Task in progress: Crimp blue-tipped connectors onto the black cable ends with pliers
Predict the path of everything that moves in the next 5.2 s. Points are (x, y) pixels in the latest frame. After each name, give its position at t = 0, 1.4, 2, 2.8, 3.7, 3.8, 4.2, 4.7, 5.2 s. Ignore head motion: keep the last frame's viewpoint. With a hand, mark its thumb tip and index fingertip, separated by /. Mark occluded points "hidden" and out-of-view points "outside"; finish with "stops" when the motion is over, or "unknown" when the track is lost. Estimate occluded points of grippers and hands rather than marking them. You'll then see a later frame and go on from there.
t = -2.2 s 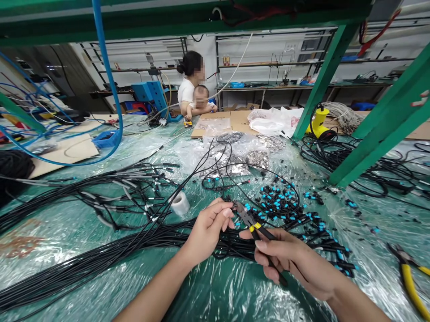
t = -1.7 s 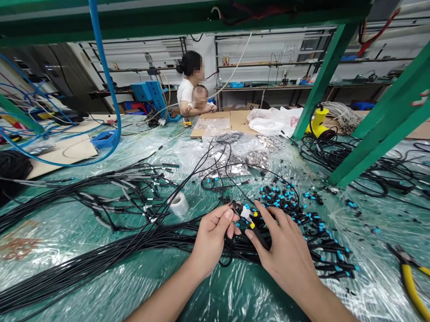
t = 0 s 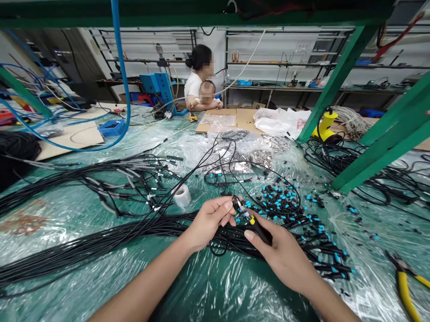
black-handled pliers with yellow collars: (252, 222) (257, 215) (254, 221) (297, 192) (299, 193) (302, 191) (312, 189) (319, 187) (406, 188)
black cable with connector: (232, 204) (230, 204) (232, 206) (267, 267) (230, 205) (217, 192) hidden hidden hidden
left hand: (234, 202)/(240, 210) (233, 206)/(235, 207) (233, 206)/(236, 207) (269, 270)/(266, 266) (228, 200)/(230, 200) (216, 190)/(216, 188) (187, 173)/(181, 166) (223, 205)/(224, 193) (293, 267)/(307, 259)
right hand: (250, 231)/(245, 213) (255, 225)/(255, 201) (251, 233)/(247, 212) (292, 199)/(284, 190) (295, 196)/(284, 189) (298, 195)/(287, 188) (307, 192)/(295, 185) (313, 190)/(302, 183) (391, 185)/(384, 177)

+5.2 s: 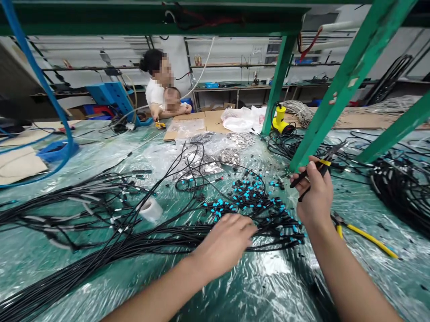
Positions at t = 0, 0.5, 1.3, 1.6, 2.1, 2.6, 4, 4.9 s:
black-handled pliers with yellow collars: (321, 163) (282, 175) (288, 171) (293, 169) (321, 168) (336, 160) (245, 269) (240, 265)
black cable with connector: hidden hidden hidden (263, 215) (258, 177) (244, 165) (221, 239) (220, 241)
right hand: (311, 163)/(310, 157) (262, 183)/(266, 173) (271, 179)/(273, 170) (275, 178)/(278, 167) (298, 171)/(303, 163) (312, 164)/(320, 154) (242, 289)/(240, 274) (236, 286)/(232, 257)

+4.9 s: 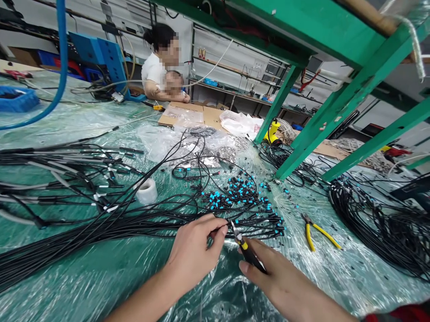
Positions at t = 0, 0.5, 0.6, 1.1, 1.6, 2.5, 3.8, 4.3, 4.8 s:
black-handled pliers with yellow collars: (244, 246) (244, 246) (244, 246) (245, 248) (245, 246) (241, 235) (223, 210) (221, 212) (220, 214)
black cable with connector: (226, 225) (227, 226) (227, 225) (229, 225) (231, 224) (227, 215) (208, 200) stops
left hand: (224, 228)/(230, 229) (225, 228)/(230, 228) (226, 228)/(231, 228) (227, 230)/(230, 231) (228, 228)/(232, 229) (224, 217)/(227, 218) (206, 202)/(208, 199) stops
right hand: (242, 262)/(234, 240) (244, 261)/(239, 254) (243, 260)/(240, 257) (245, 260)/(244, 264) (242, 253)/(243, 263) (236, 242)/(244, 257) (219, 217)/(221, 197) (217, 220)/(218, 199) (216, 218)/(213, 206)

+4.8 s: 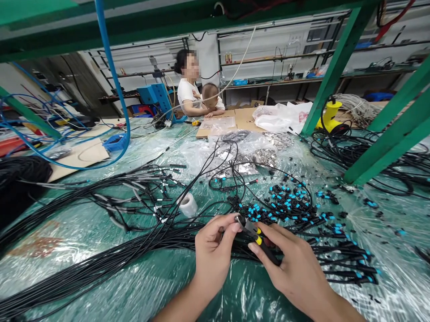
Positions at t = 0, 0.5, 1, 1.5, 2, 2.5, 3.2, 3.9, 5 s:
left hand: (237, 225)/(239, 218) (232, 218)/(236, 213) (233, 218)/(240, 216) (230, 216)/(237, 220) (232, 214)/(238, 219) (234, 212)/(242, 221) (232, 215)/(239, 232) (233, 213)/(239, 223) (235, 216)/(242, 229)
right hand: (255, 244)/(250, 226) (258, 241)/(256, 217) (258, 241)/(256, 214) (257, 242)/(256, 213) (257, 242)/(253, 220) (257, 252)/(246, 250) (257, 245)/(255, 217) (251, 255)/(249, 257) (257, 243)/(254, 219)

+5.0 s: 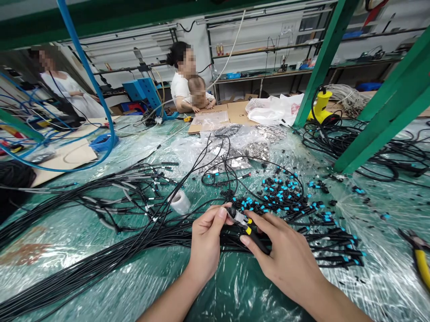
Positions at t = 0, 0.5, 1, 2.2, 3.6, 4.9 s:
left hand: (224, 211)/(232, 223) (225, 209)/(231, 212) (223, 211)/(230, 226) (223, 213)/(232, 228) (222, 210)/(230, 207) (225, 209)/(229, 226)
right hand: (248, 236)/(245, 212) (243, 242)/(235, 229) (245, 237)/(243, 215) (246, 241)/(239, 221) (247, 238)/(245, 212) (247, 240)/(243, 216)

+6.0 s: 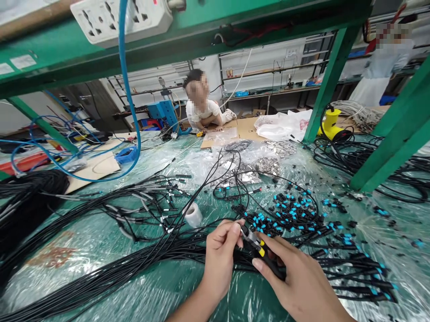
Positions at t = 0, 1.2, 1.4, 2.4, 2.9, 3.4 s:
right hand: (260, 257)/(254, 235) (259, 258)/(256, 230) (260, 257)/(256, 230) (258, 265)/(249, 252) (261, 259)/(257, 228) (263, 258)/(255, 236)

